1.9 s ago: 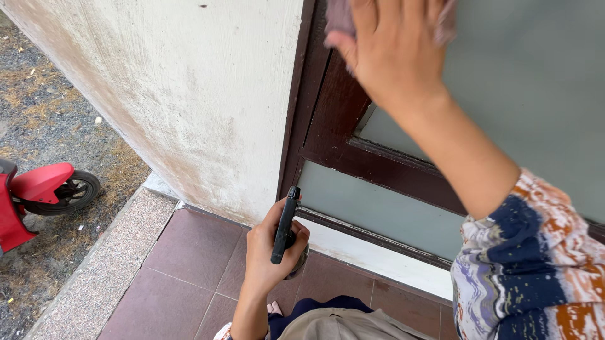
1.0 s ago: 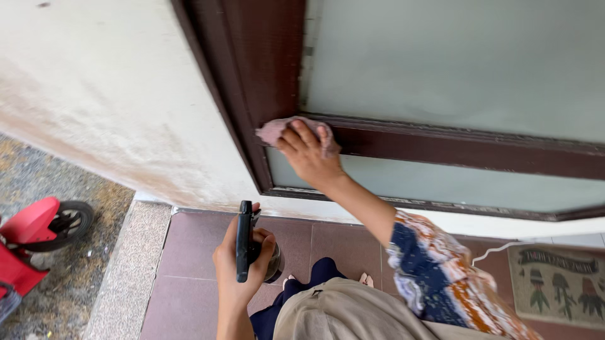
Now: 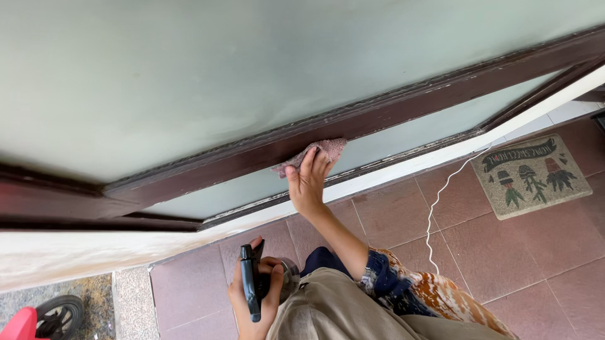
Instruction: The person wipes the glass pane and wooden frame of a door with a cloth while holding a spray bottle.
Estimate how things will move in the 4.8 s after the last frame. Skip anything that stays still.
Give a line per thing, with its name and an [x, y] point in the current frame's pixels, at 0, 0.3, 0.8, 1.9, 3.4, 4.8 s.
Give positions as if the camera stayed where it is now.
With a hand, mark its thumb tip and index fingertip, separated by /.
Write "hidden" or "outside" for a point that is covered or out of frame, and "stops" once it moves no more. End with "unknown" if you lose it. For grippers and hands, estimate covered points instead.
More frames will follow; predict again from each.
pink cleaning cloth: [312, 156] [428, 114] [405, 125] [510, 83] [516, 100] [505, 111]
spray bottle with black trigger: [266, 279] [306, 266] [339, 252] [378, 240] [392, 249] [357, 256]
left hand: [276, 268]/[269, 268] [320, 256]/[305, 231] [349, 243]/[331, 214] [387, 231]/[371, 204] [401, 238]/[384, 210] [368, 246]/[358, 237]
right hand: [291, 167]/[321, 142] [427, 112]/[457, 102] [399, 127]/[422, 115] [505, 79]/[536, 68] [528, 91]/[545, 83] [502, 107]/[530, 98]

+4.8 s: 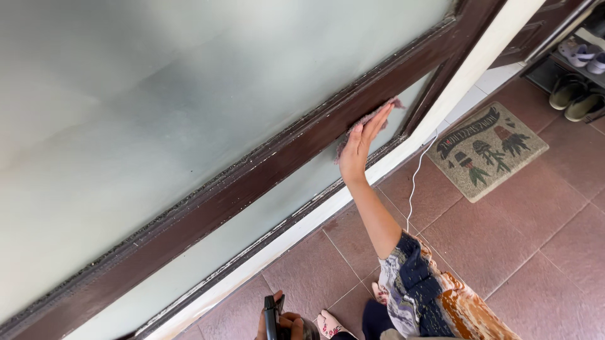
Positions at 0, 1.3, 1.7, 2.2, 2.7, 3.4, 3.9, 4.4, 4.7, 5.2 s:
pink cleaning cloth: [367, 127] [384, 171] [337, 192] [363, 174] [371, 154] [363, 156] [384, 151] [329, 201] [342, 162] [332, 181]
spray bottle with black trigger: [284, 323] [321, 333] [324, 332] [334, 308] [343, 289] [346, 272] [336, 275] [327, 273] [332, 275] [328, 264]
left hand: [294, 306]/[281, 298] [324, 321]/[303, 302] [327, 320]/[314, 310] [337, 296]/[315, 279] [345, 276]/[325, 262] [352, 264]/[337, 243] [338, 262]/[328, 250] [330, 261]/[315, 247] [335, 263]/[319, 244] [330, 251]/[310, 234]
right hand: [358, 126]/[387, 106] [364, 171]/[391, 150] [322, 213]/[320, 190] [352, 184]/[372, 160] [352, 168]/[361, 148] [341, 170]/[352, 148] [362, 167]/[368, 145] [333, 205]/[311, 212] [330, 186]/[318, 170] [340, 184]/[315, 197]

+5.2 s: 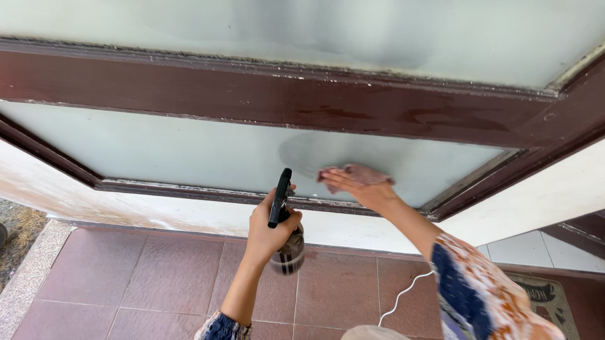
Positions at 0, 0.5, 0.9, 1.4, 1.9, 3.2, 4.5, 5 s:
pink cleaning cloth: [354, 178] [299, 147] [341, 151] [270, 147] [272, 131] [196, 145] [220, 136] [181, 149]
spray bottle with black trigger: [285, 226] [270, 216] [251, 210] [219, 213] [186, 221] [115, 233] [102, 234] [75, 242]
left hand: [297, 214]/[292, 186] [281, 205]/[276, 179] [262, 199]/[261, 172] [230, 201]/[229, 174] [197, 208]/[195, 180] [127, 221]/[127, 190] [113, 222]/[112, 192] [86, 229]/[85, 198]
right hand: [358, 186]/[327, 179] [295, 154]/[270, 143] [327, 165]/[309, 148] [269, 154]/[241, 143] [262, 147]/[249, 127] [191, 164]/[165, 144] [217, 156]/[195, 137] [181, 168]/[151, 154]

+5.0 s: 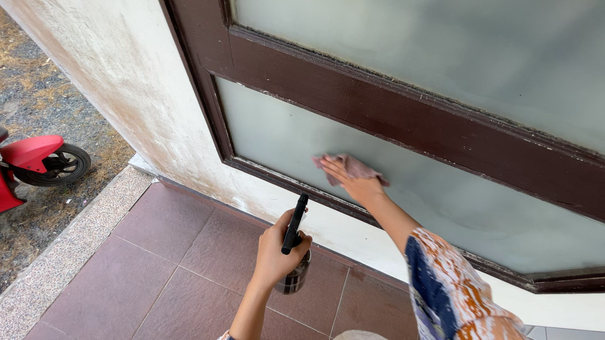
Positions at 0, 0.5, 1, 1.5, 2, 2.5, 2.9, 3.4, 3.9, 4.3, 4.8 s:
pink cleaning cloth: [349, 170] [322, 137] [328, 157] [287, 128] [336, 149] [286, 148] [269, 120] [276, 143] [298, 142] [238, 114] [265, 135]
spray bottle with black trigger: [294, 246] [260, 241] [231, 221] [231, 217] [240, 224] [214, 220] [185, 211] [181, 208] [190, 173] [183, 185] [166, 189]
left hand: [307, 239]/[304, 208] [274, 233]/[275, 204] [244, 214]/[248, 184] [244, 211]/[246, 181] [253, 216]/[253, 187] [227, 211]/[227, 183] [200, 203]/[200, 175] [195, 200]/[195, 173] [201, 161]/[204, 147] [196, 177]/[202, 156] [181, 182]/[186, 160]
right hand: [341, 186]/[321, 165] [310, 153]/[298, 128] [318, 172]/[305, 149] [277, 146]/[263, 119] [324, 165]/[312, 142] [277, 167]/[264, 144] [259, 135]/[246, 112] [267, 160]/[251, 139] [286, 159]/[277, 136] [229, 129]/[217, 103] [255, 151]/[242, 129]

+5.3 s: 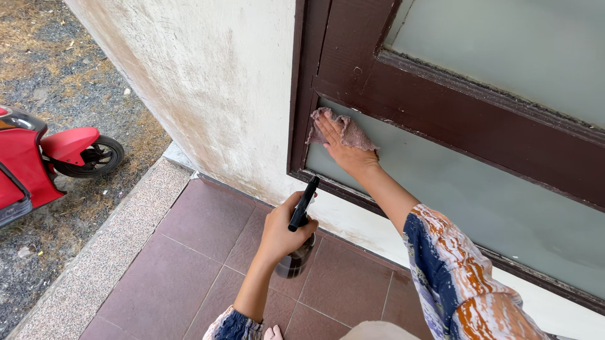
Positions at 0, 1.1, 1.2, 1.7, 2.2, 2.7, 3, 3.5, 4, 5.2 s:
pink cleaning cloth: [342, 130] [340, 159] [339, 164] [382, 181] [344, 168] [419, 192] [383, 182] [428, 223] [422, 221] [409, 227]
spray bottle with black trigger: [297, 230] [283, 237] [282, 236] [294, 245] [289, 246] [318, 250] [339, 257] [350, 272] [358, 280] [355, 287]
left hand: [314, 224]/[313, 196] [300, 231]/[299, 202] [297, 231]/[297, 203] [310, 239]/[310, 210] [305, 241]/[305, 212] [333, 245]/[333, 216] [353, 251]/[351, 225] [363, 269]/[363, 246] [371, 279]/[374, 260] [367, 284]/[368, 266]
right hand: [325, 146]/[317, 120] [329, 180]/[314, 155] [329, 184]/[314, 158] [361, 202]/[351, 176] [332, 188]/[318, 162] [398, 210]/[389, 184] [364, 201]/[358, 176] [412, 232]/[409, 211] [401, 235]/[398, 214] [386, 237]/[385, 219]

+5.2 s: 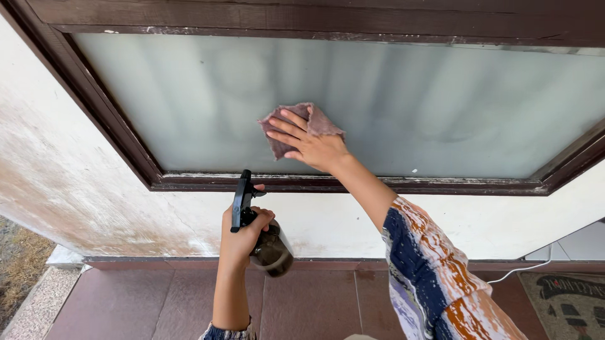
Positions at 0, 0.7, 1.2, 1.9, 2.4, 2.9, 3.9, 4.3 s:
pink cleaning cloth: [302, 129] [349, 112] [433, 107] [442, 132] [383, 146] [425, 121] [457, 105] [427, 147]
spray bottle with black trigger: [258, 227] [264, 226] [282, 231] [287, 228] [293, 220] [285, 225] [295, 228] [312, 229]
left hand: [270, 213]/[264, 189] [275, 211]/[264, 185] [295, 221]/[287, 191] [301, 219]/[295, 191] [307, 215]/[299, 193] [300, 217]/[292, 197] [309, 219]/[300, 195] [323, 220]/[317, 194]
right hand: [286, 159]/[269, 133] [311, 131]/[321, 98] [396, 109]/[426, 84] [407, 127]/[434, 106] [357, 159]/[356, 136] [383, 124]/[416, 98] [412, 102]/[456, 79] [392, 160]/[394, 138]

